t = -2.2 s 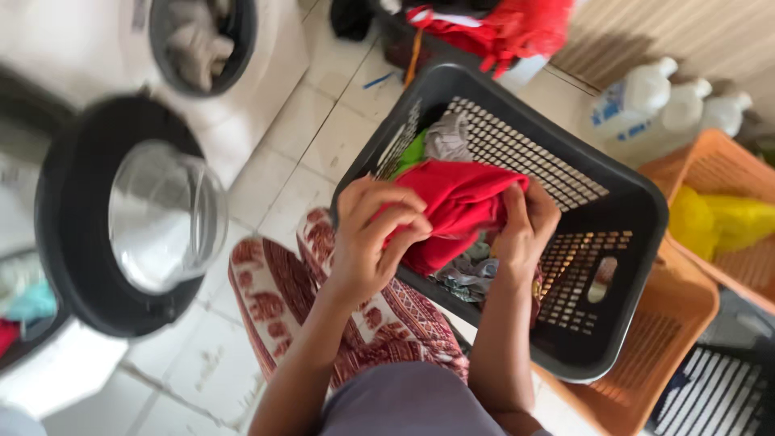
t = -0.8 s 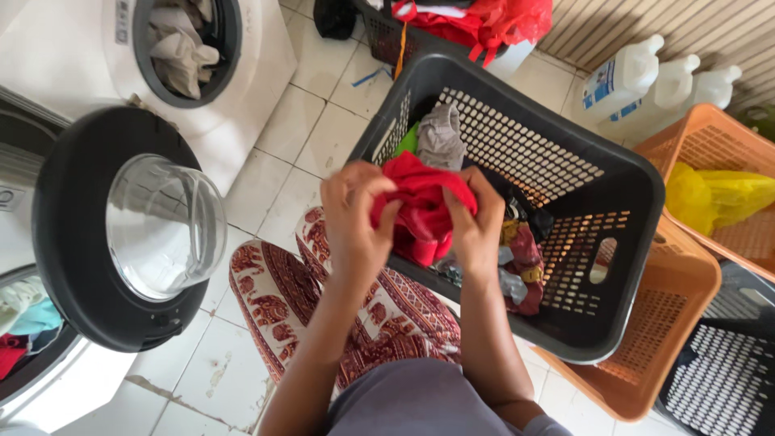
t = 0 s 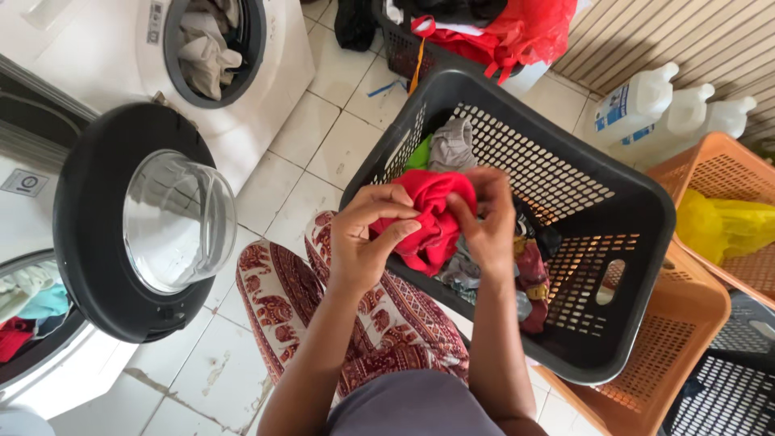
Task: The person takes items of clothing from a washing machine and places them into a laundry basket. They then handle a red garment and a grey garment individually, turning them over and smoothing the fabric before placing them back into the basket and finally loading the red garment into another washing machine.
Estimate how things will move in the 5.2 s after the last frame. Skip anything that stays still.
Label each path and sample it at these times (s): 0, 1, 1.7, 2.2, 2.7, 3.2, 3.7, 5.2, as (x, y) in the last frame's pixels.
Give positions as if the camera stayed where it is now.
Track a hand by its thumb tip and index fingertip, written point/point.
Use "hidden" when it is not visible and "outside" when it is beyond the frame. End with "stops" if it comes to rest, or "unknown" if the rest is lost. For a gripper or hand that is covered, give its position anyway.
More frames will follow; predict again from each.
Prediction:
red garment: (426, 216) (433, 228) (419, 222) (452, 220) (442, 219) (436, 228) (422, 197) (440, 201)
left hand: (416, 222)/(414, 212) (419, 216)/(406, 210) (406, 206)/(402, 199) (450, 240)/(445, 233) (449, 231)/(430, 215) (440, 233)/(430, 227) (443, 233)/(434, 226) (423, 193)/(426, 202)
right hand: (452, 192)/(465, 175) (455, 199)/(461, 198) (436, 201)/(436, 180) (491, 183)/(480, 191) (483, 193)/(472, 198) (468, 185)/(467, 189) (448, 205)/(438, 196) (474, 204)/(479, 201)

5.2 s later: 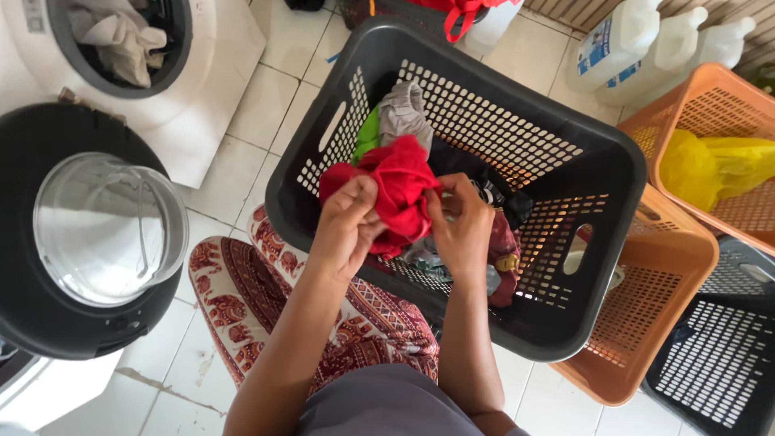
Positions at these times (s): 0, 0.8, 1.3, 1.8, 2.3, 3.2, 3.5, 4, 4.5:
red garment: (390, 191) (401, 214) (400, 224) (396, 196) (397, 198) (421, 201) (382, 201) (383, 205) (383, 212)
left hand: (370, 184)/(374, 193) (398, 216)/(392, 195) (379, 211)/(394, 206) (388, 216)/(369, 164) (388, 223)/(380, 165) (393, 221)/(377, 174) (405, 205)/(409, 191) (362, 189)/(385, 184) (409, 249)/(391, 202)
right hand: (429, 191)/(434, 186) (444, 205)/(448, 194) (450, 178)/(459, 166) (445, 201)/(459, 195) (429, 209)/(428, 192) (521, 201)/(509, 217) (424, 206)/(440, 207) (428, 196)/(433, 193) (459, 196)/(453, 194)

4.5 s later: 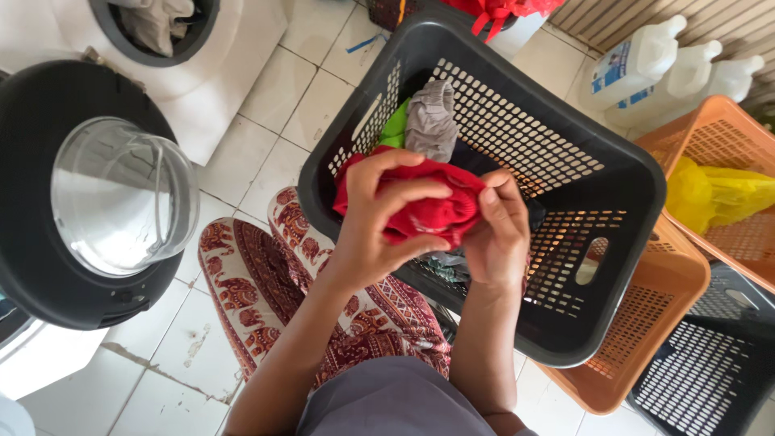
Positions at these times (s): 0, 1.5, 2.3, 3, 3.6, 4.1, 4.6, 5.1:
red garment: (418, 200) (439, 170) (489, 150) (397, 152) (451, 192) (463, 195) (406, 167) (416, 178)
left hand: (446, 238)/(433, 190) (420, 163)/(425, 122) (395, 159)/(397, 143) (396, 170)/(391, 141) (396, 175)/(392, 166) (405, 200)/(403, 192) (374, 160)/(377, 157) (417, 226)/(396, 146)
right hand: (492, 191)/(485, 190) (433, 248)/(493, 147) (557, 173)/(564, 138) (435, 201)/(436, 176) (557, 182)/(527, 198) (567, 182)/(536, 182) (449, 189)/(508, 138) (475, 180)/(466, 181)

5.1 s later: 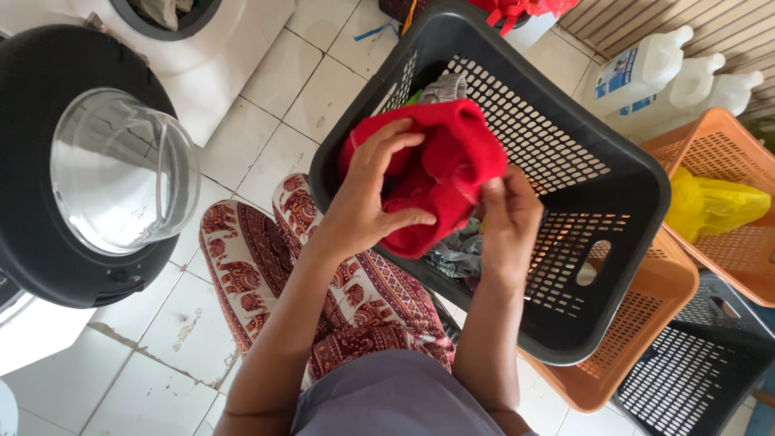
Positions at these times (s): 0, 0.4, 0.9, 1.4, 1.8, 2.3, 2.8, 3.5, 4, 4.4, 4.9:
red garment: (434, 172) (458, 193) (437, 199) (436, 198) (453, 206) (474, 205) (423, 199) (467, 207) (428, 186) (440, 177) (473, 192)
left hand: (433, 221)/(416, 138) (434, 194)/(428, 178) (361, 135)/(388, 143) (360, 120)/(370, 143) (449, 198)/(406, 186) (391, 165)/(398, 161) (389, 151)/(418, 148) (428, 189)/(438, 171) (386, 168)/(403, 148) (376, 173)/(372, 143) (412, 182)/(367, 120)
right hand: (492, 176)/(483, 177) (555, 183)/(524, 176) (532, 173)/(548, 166) (494, 194)/(498, 186) (518, 193)/(521, 191) (584, 201)/(588, 197) (453, 209)/(465, 169) (544, 180)/(543, 174) (454, 206)/(479, 189) (569, 186)/(569, 192) (570, 193)/(569, 197)

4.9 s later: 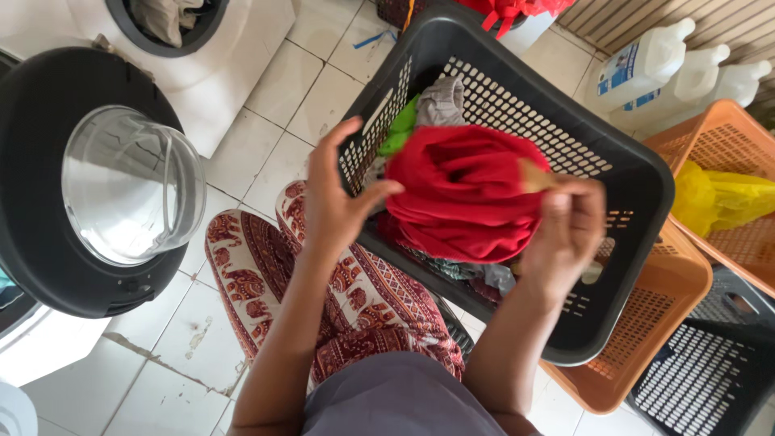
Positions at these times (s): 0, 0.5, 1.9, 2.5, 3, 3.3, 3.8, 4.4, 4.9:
red garment: (463, 191) (443, 210) (423, 197) (448, 187) (425, 196) (418, 200) (431, 202) (422, 195) (411, 196)
left hand: (399, 184)/(355, 125) (427, 166)/(428, 169) (468, 230)/(462, 156) (448, 218)/(435, 161) (399, 172)/(407, 180) (396, 162)/(406, 178) (421, 186)/(397, 194) (395, 169)/(398, 192) (421, 192)/(412, 206)
right hand: (558, 188)/(558, 193) (500, 185)/(540, 173) (457, 183)/(456, 171) (491, 195)/(498, 188) (432, 193)/(450, 175) (469, 189)/(460, 191) (479, 185)/(472, 192) (470, 198)/(477, 196) (428, 222)/(430, 216)

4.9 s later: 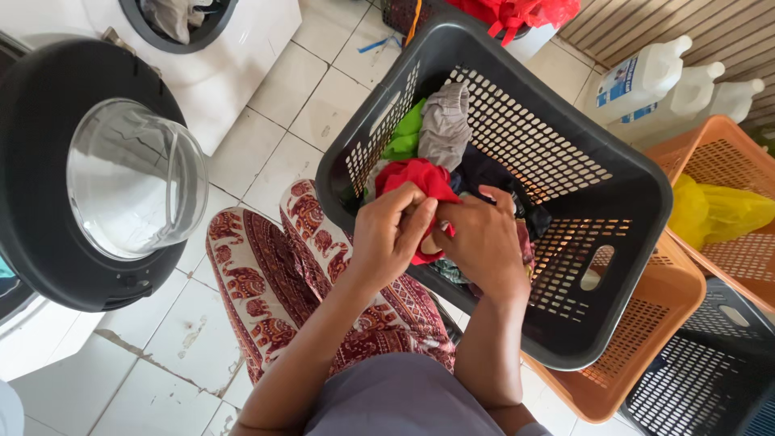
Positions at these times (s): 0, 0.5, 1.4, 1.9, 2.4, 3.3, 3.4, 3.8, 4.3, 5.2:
red garment: (419, 200) (443, 191) (434, 196) (430, 200) (439, 199) (424, 205) (428, 194) (397, 185) (411, 191) (439, 189)
left hand: (430, 196)/(420, 210) (439, 234)/(435, 167) (415, 189)/(422, 183) (395, 181)/(414, 173) (443, 206)/(420, 212) (412, 202)/(420, 178) (420, 204)/(422, 177) (405, 202)/(401, 175) (406, 219)/(405, 164) (392, 188)/(397, 165)
right hand: (434, 227)/(436, 221) (476, 194)/(473, 174) (457, 188)/(485, 152) (481, 191)/(462, 186) (489, 196)/(479, 204) (465, 185)/(482, 189) (458, 198)/(462, 200) (427, 184)/(427, 162) (425, 195)/(432, 186) (487, 212)/(498, 211)

